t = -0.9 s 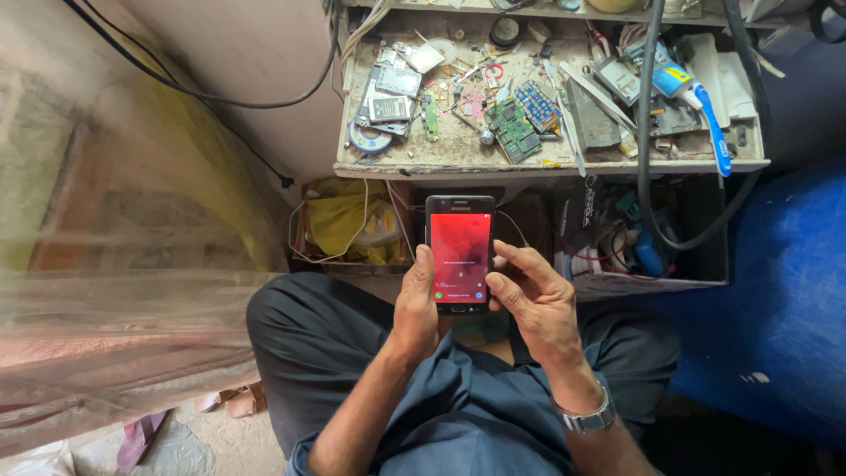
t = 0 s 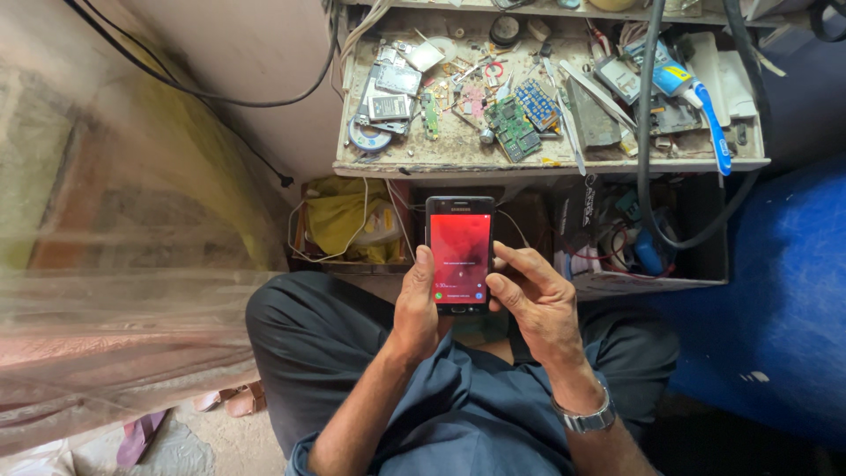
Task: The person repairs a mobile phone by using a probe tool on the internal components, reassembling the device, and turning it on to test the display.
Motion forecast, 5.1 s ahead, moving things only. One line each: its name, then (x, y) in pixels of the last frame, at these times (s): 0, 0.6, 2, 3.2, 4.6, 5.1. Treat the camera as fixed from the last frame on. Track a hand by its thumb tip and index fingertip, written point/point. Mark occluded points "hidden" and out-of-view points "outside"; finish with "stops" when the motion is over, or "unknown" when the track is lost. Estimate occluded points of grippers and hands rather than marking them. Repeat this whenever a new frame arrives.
black Samsung smartphone: (459, 254) (458, 255) (451, 253) (452, 253) (453, 243) (423, 251)
left hand: (419, 251)/(470, 247) (416, 251)/(467, 246) (409, 250)/(457, 246) (411, 248)/(464, 245) (431, 247)/(445, 233) (416, 249)/(447, 221)
right hand: (491, 284)/(493, 247) (486, 283)/(491, 247) (482, 280)/(488, 245) (483, 283)/(485, 250) (469, 282)/(471, 266) (452, 293)/(451, 276)

